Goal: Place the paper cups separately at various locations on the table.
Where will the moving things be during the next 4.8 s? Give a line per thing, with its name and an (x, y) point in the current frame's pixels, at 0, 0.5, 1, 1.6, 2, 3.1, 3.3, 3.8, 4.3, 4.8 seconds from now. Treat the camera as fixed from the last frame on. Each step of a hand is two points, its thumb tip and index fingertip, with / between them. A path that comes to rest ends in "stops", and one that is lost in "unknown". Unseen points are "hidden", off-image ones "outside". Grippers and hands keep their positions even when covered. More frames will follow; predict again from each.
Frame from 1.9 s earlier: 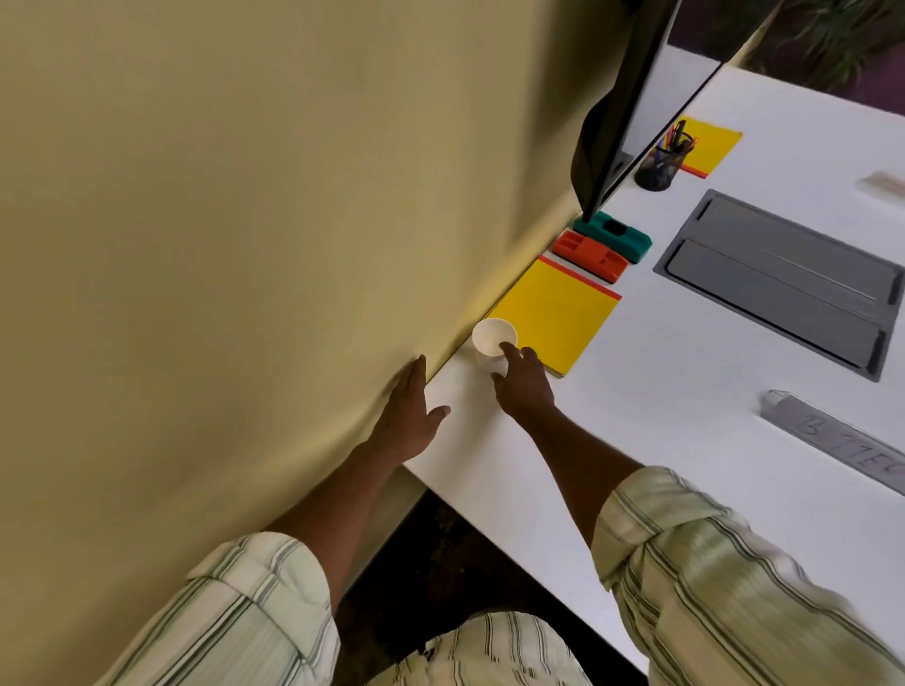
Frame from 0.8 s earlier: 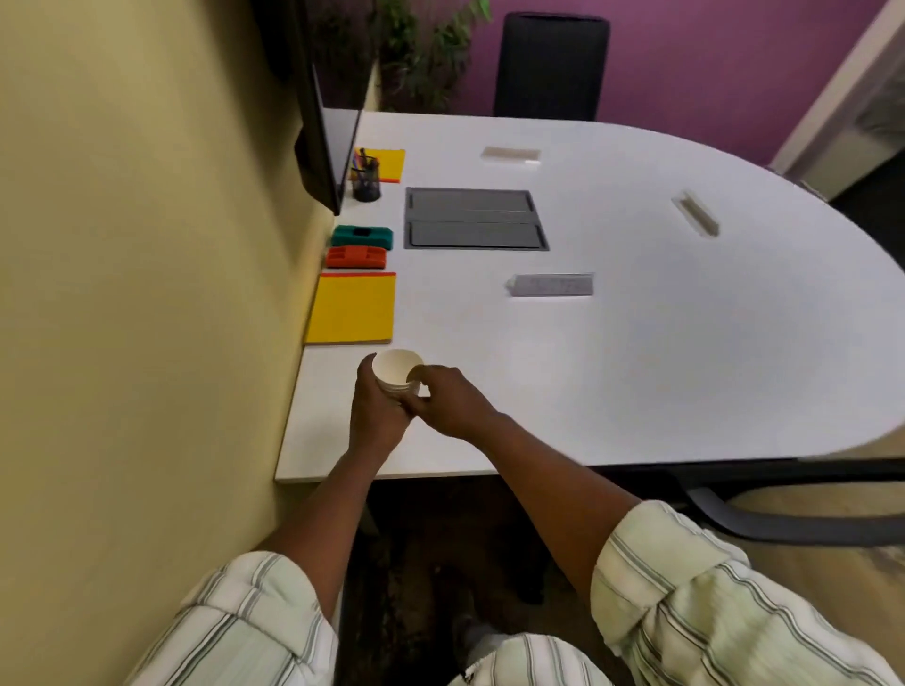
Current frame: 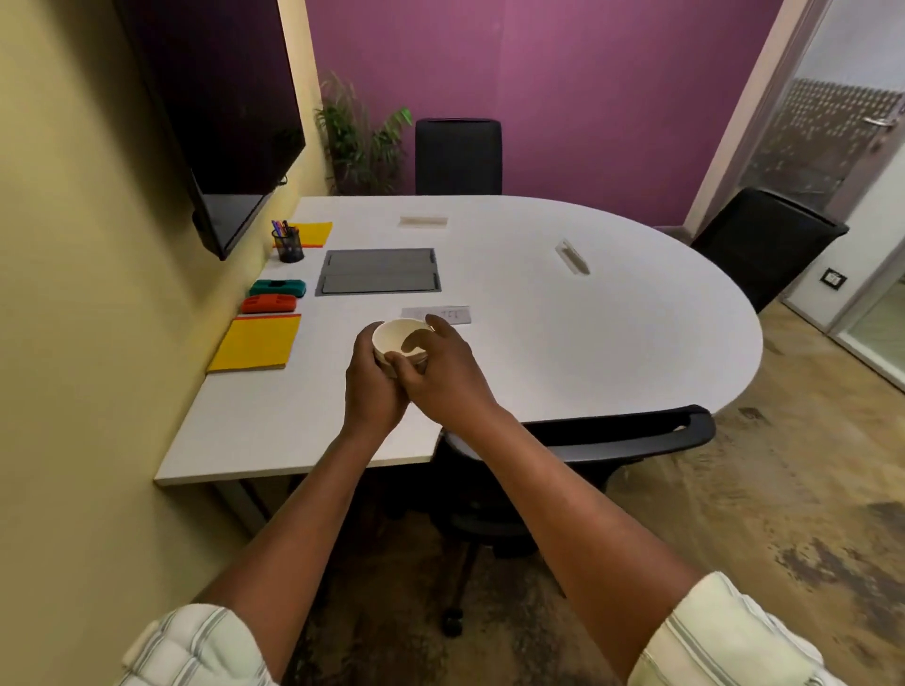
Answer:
white paper cup: (402, 341) (557, 342) (599, 301) (658, 286) (650, 267) (511, 288) (494, 300) (480, 307) stops
white paper cup: hidden hidden hidden hidden hidden (543, 296) (531, 300) (521, 309) (542, 298) (617, 283)
left hand: (412, 356)/(385, 323) (602, 359)/(562, 322) (643, 304)/(602, 283) (692, 292)/(669, 271) (681, 281)/(658, 260) (562, 299)/(526, 291) (550, 301)/(513, 295) (539, 311)/(505, 306) (561, 300)/(528, 295) (635, 292)/(604, 278)
right hand: (392, 355)/(403, 344) (575, 358)/(587, 335) (609, 305)/(621, 276) (700, 283)/(692, 252) (695, 259)/(690, 233) (520, 286)/(523, 269) (505, 299)/(505, 281) (491, 307)/(491, 288) (527, 289)/(523, 281) (624, 270)/(611, 268)

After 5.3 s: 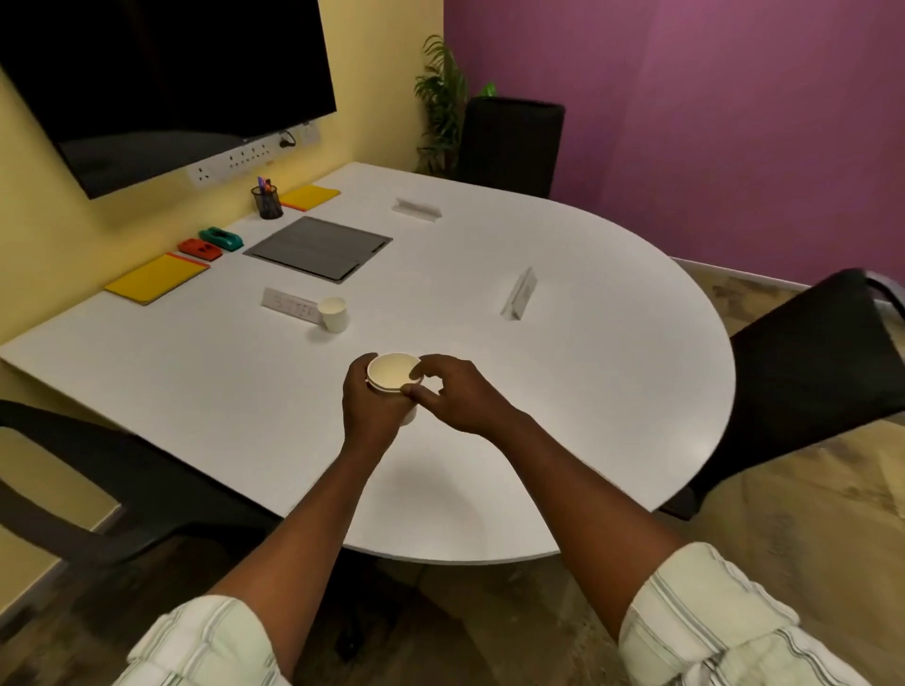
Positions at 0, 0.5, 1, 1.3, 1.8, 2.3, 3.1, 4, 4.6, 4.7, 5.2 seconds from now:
white paper cup: (393, 373) (637, 356) (764, 294) (782, 248) (821, 234) (796, 208) (732, 197) (655, 188) (564, 236) (557, 241) (534, 260)
white paper cup: (397, 399) (667, 382) (802, 310) (812, 260) (856, 242) (829, 211) (768, 191) (673, 216) (630, 226) (619, 225) (598, 233)
left hand: (426, 387)/(385, 357) (693, 370)/(650, 341) (827, 299)/(794, 269) (831, 257)/(802, 227) (862, 239)/(850, 214) (834, 209)/(817, 187) (774, 182)/(748, 178) (676, 213)/(665, 214) (634, 221)/(619, 226) (624, 220)/(609, 226) (602, 228)/(589, 235)
right hand: (415, 386)/(419, 375) (690, 366)/(680, 365) (825, 290)/(812, 294) (840, 245)/(830, 249) (886, 226)/(874, 229) (851, 199)/(841, 202) (771, 184)/(765, 189) (681, 173)/(680, 174) (588, 224)/(581, 224) (581, 230)/(574, 229) (556, 246)/(549, 246)

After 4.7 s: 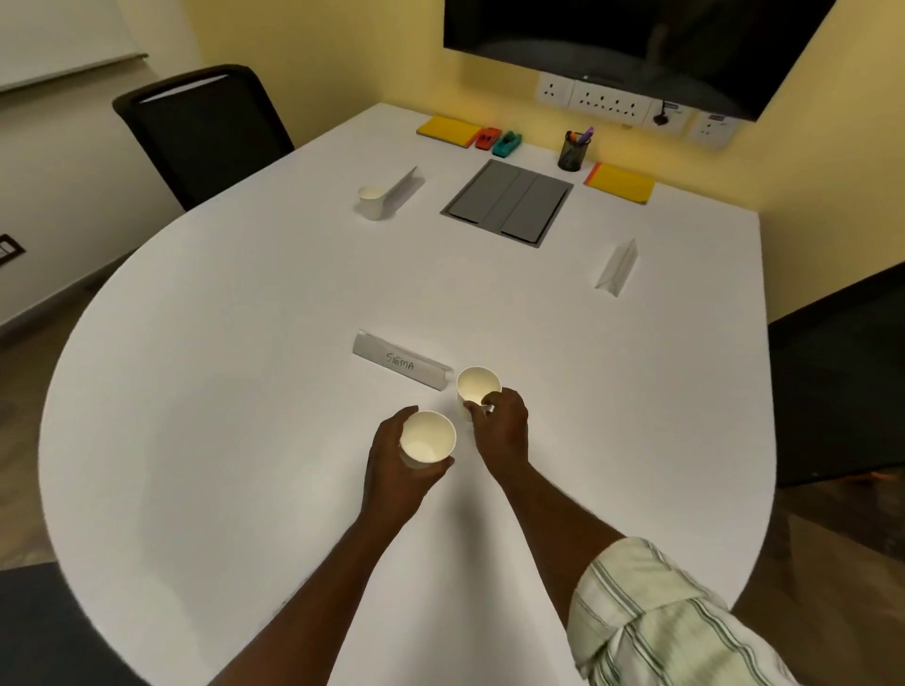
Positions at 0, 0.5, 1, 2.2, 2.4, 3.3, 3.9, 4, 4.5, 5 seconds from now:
white paper cup: (478, 389) (464, 375) (466, 372) (477, 382) (477, 379) (478, 387) stops
white paper cup: (427, 440) (433, 414) (433, 415) (426, 419) (431, 418) (621, 507) outside outside outside outside
left hand: (455, 463)/(413, 410) (459, 433)/(417, 389) (457, 433)/(418, 389) (452, 439)/(409, 393) (458, 439)/(414, 391) (658, 550)/(610, 474) outside outside outside outside
right hand: (470, 405)/(486, 403) (461, 384)/(475, 381) (464, 381)/(476, 380) (475, 394)/(490, 381) (475, 389)/(498, 370) (617, 548)/(647, 473) outside outside outside outside

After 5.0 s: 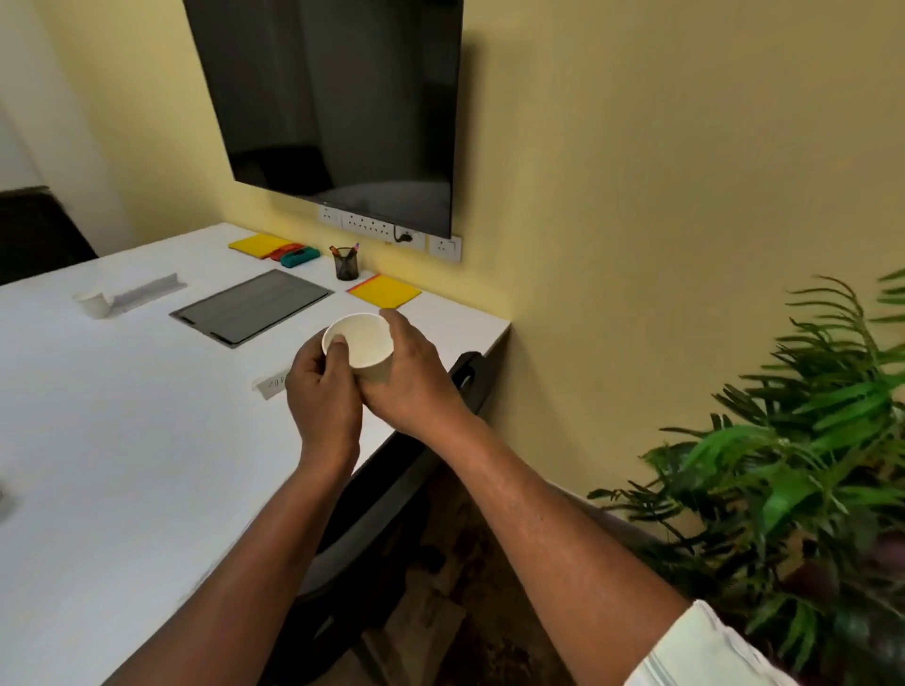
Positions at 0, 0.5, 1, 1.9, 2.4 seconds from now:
white paper cup: (361, 347) (418, 273) (392, 256) (355, 316) (338, 326)
left hand: (331, 341)/(344, 328) (397, 266)/(410, 254) (358, 256)/(373, 269) (346, 337)/(323, 348) (335, 341)/(305, 353)
right hand: (342, 372)/(387, 307) (408, 289)/(427, 242) (377, 264)/(396, 244) (355, 326)/(358, 306) (340, 336)/(341, 316)

